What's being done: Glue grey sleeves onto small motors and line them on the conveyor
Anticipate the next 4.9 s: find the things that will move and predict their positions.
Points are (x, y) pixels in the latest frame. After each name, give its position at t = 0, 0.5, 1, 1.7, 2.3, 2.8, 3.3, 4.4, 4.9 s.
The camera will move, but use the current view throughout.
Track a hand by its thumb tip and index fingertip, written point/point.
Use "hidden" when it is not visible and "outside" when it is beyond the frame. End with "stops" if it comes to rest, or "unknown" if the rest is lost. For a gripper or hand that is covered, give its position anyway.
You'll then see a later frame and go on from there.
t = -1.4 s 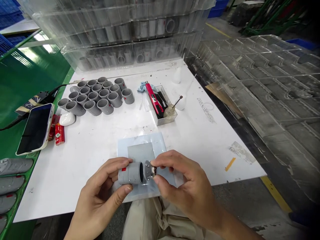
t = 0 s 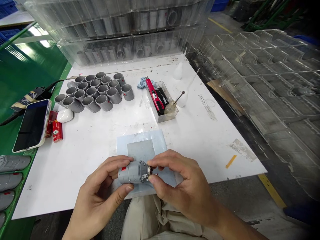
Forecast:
grey sleeve with red mark: (129, 173) (127, 172) (130, 172) (141, 171) (145, 166) (144, 167) (142, 162) (144, 167) (146, 171)
small motor with grey cap: (145, 171) (142, 170) (142, 164) hidden hidden hidden hidden hidden hidden
thin metal applicator rod: (179, 98) (179, 98) (179, 98) (179, 98) (179, 98) (173, 98) (154, 155) (203, 89) (179, 92)
left hand: (129, 180)/(129, 164) (128, 180)/(127, 165) (134, 176)/(135, 155) (141, 175)/(135, 153) (143, 173)/(141, 156) (143, 173)/(141, 156) (143, 170)/(140, 151) (142, 172)/(141, 154) (143, 176)/(144, 156)
right hand: (150, 177)/(146, 166) (153, 176)/(143, 168) (144, 185)/(144, 160) (163, 172)/(161, 177) (185, 100)/(188, 93) (175, 93)/(176, 95) (158, 158)/(155, 152) (220, 76)/(207, 87) (181, 87)/(183, 91)

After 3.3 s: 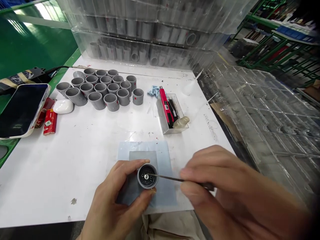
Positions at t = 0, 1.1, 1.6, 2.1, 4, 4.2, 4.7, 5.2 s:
grey sleeve with red mark: (147, 177) (148, 183) (151, 188) (155, 190) (153, 186) (145, 185) (118, 199) outside
small motor with grey cap: hidden hidden hidden hidden hidden hidden (131, 194) outside
thin metal applicator rod: (178, 179) (237, 119) (199, 111) (181, 192) (196, 115) (189, 113) stops
left hand: (147, 185)/(147, 164) (145, 188)/(148, 168) (145, 193)/(151, 171) (147, 192)/(157, 170) (147, 190)/(151, 168) (142, 192)/(145, 165) (112, 206)/(124, 178) unknown
right hand: (182, 183)/(186, 179) (261, 112)/(243, 119) (203, 108)/(202, 111) (179, 188)/(179, 188) (202, 109)/(200, 114) (205, 117)/(205, 114) (173, 165)/(168, 160) (175, 164)/(174, 155)

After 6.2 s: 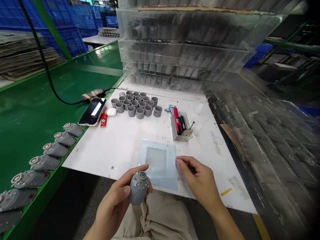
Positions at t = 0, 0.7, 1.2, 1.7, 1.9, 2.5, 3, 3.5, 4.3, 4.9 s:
grey sleeve with red mark: (138, 192) (141, 161) (148, 161) (151, 163) (152, 163) (153, 166) stops
small motor with grey cap: (141, 178) (142, 154) (149, 155) (152, 154) (152, 154) (155, 159) stops
white glue bottle with long nozzle: (199, 129) (199, 129) (199, 129) (220, 126) (221, 128) (197, 140) (191, 143) (190, 143) (231, 143) (206, 130)
left hand: (130, 180)/(146, 167) (140, 155)/(139, 143) (151, 159)/(144, 147) unknown
right hand: (179, 160)/(176, 160) (193, 149)/(189, 150) (186, 143)/(183, 144) (213, 126)/(214, 120) (217, 131)/(224, 118) (203, 140)/(181, 145) (192, 143)/(174, 147) (190, 144)/(173, 147) (255, 140)/(213, 121) (204, 129)/(210, 124)

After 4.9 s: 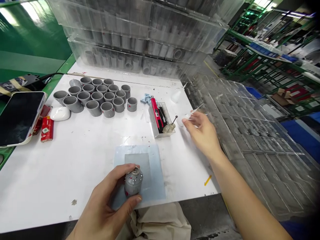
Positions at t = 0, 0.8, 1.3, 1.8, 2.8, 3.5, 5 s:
grey sleeve with red mark: (133, 186) (133, 185) (133, 184) (111, 179) (108, 189) (122, 181) (126, 183)
small motor with grey cap: (134, 175) (136, 175) (137, 175) (109, 169) (104, 182) (125, 170) (131, 173)
right hand: (185, 120)/(190, 113) (152, 147)/(150, 148) (154, 151)/(154, 157) (137, 163)/(136, 175) (134, 180)/(130, 184) (139, 175)/(136, 176) (139, 176)/(134, 176)

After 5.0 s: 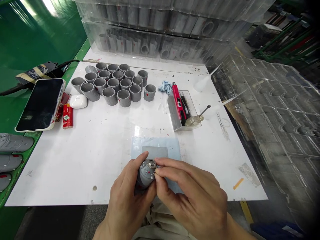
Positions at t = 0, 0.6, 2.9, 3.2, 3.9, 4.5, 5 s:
grey sleeve with red mark: (145, 177) (145, 177) (137, 182) stops
small motor with grey cap: (150, 167) (149, 168) (141, 176) (140, 177) (140, 178) (140, 179) (138, 175)
thin metal applicator rod: (205, 111) (205, 111) (229, 110) (225, 174) (199, 186) (258, 158) (212, 114)
left hand: (153, 176)/(146, 154) (151, 178)/(145, 155) (137, 181)/(142, 166) (137, 179)/(143, 170) (137, 183)/(141, 170) (137, 183)/(141, 170) (138, 184)/(140, 163)
right hand: (161, 173)/(157, 173) (162, 173)/(156, 174) (228, 117)/(231, 106) (231, 170)/(225, 165) (212, 174)/(208, 179) (269, 146)/(269, 155) (213, 112)/(211, 114)

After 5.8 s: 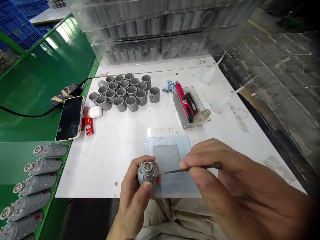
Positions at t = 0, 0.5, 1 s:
thin metal applicator rod: (187, 169) (219, 163) (233, 102)
right hand: (195, 163)/(189, 167) (224, 155)/(221, 156) (243, 98)/(238, 101)

